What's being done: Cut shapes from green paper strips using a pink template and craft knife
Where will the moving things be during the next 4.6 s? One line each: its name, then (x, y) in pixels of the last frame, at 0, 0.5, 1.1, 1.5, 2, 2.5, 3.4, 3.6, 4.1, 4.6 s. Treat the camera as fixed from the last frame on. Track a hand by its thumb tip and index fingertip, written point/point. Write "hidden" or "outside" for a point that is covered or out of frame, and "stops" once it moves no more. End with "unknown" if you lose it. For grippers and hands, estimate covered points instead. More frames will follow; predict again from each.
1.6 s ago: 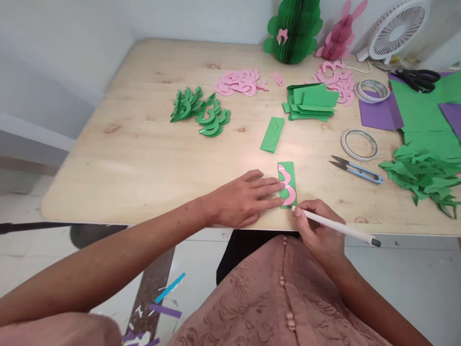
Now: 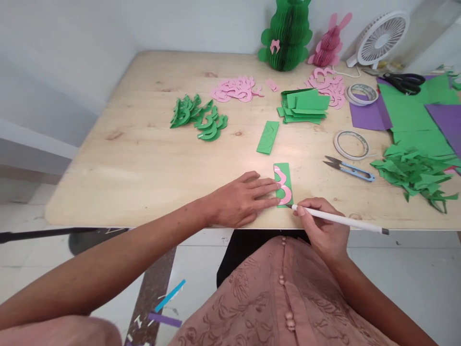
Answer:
white pen-shaped tool: (339, 219) (317, 229) (305, 230) (302, 226) (309, 215) (299, 209) (295, 209) stops
left hand: (258, 210)/(280, 204) (258, 210)/(282, 206) (260, 213)/(283, 208) (260, 211)/(283, 206) (259, 212)/(282, 205) (258, 211)/(281, 204) (263, 201)/(263, 197) (267, 195)/(264, 193) (267, 192)/(265, 190) (262, 180)/(270, 182)
right hand: (297, 207)/(296, 209) (298, 209)/(289, 196) (294, 209)/(289, 196) (295, 207)/(290, 195) (299, 194)/(289, 176) (290, 191)/(278, 175) stops

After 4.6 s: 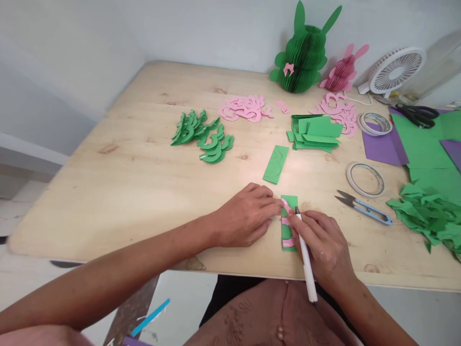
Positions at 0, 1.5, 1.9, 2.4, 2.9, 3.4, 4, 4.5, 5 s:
white pen-shaped tool: (305, 257) (305, 256) (310, 256) (342, 240) (340, 232) (321, 255) stops
right hand: (300, 233)/(286, 216) (300, 231)/(288, 218) (297, 230)/(288, 215) (302, 215)/(302, 205) (296, 213)/(293, 210) (296, 219)/(286, 210) stops

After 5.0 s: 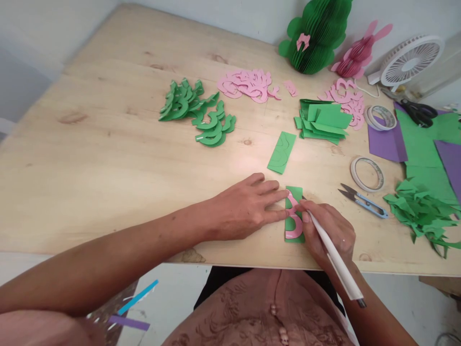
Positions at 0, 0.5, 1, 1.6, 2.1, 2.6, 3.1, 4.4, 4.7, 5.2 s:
white pen-shaped tool: (331, 251) (328, 253) (327, 252) (326, 252) (326, 253) (327, 253) (326, 252) (347, 245) (347, 215) (338, 218)
right hand: (305, 214)/(298, 205) (300, 215)/(294, 207) (301, 214)/(294, 206) (301, 214)/(294, 206) (301, 215)/(293, 205) (302, 216)/(293, 206) (301, 215)/(294, 207) (309, 213)/(303, 202) (308, 204)/(306, 200) (301, 204)/(300, 206)

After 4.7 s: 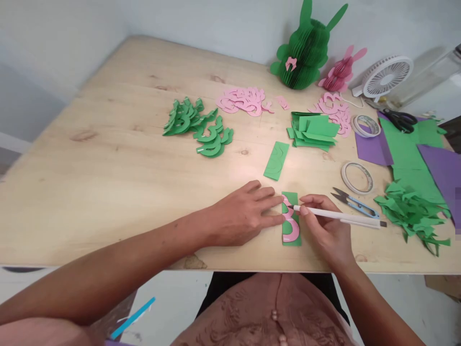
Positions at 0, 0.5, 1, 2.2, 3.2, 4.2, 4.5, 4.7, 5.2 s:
white pen-shaped tool: (337, 215) (330, 219) (326, 232) (322, 234) (315, 237) (336, 217) (331, 219) (328, 219) (325, 219)
right hand: (302, 207)/(300, 203) (296, 207)/(295, 210) (298, 210)/(291, 201) (299, 212)/(292, 201) (295, 211)/(288, 200) (299, 206)/(302, 206) (296, 207)/(297, 210) (295, 207)/(295, 211) (292, 208)/(293, 209)

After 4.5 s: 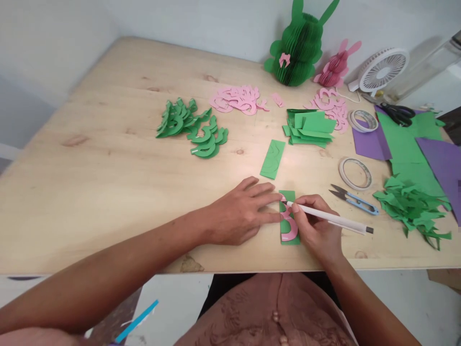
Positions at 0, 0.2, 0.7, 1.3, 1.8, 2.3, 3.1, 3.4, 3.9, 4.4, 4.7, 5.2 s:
white pen-shaped tool: (328, 216) (326, 217) (323, 216) (325, 219) (327, 220) (328, 223) (326, 223) (326, 224) (329, 228) (329, 229) (331, 229) (331, 219)
right hand: (293, 205)/(294, 208) (292, 206)/(292, 209) (290, 207)/(290, 208) (291, 207)/(291, 209) (292, 208)/(293, 211) (294, 209)/(294, 212) (292, 209)/(292, 211) (294, 210)/(293, 212) (294, 210)/(295, 215) stops

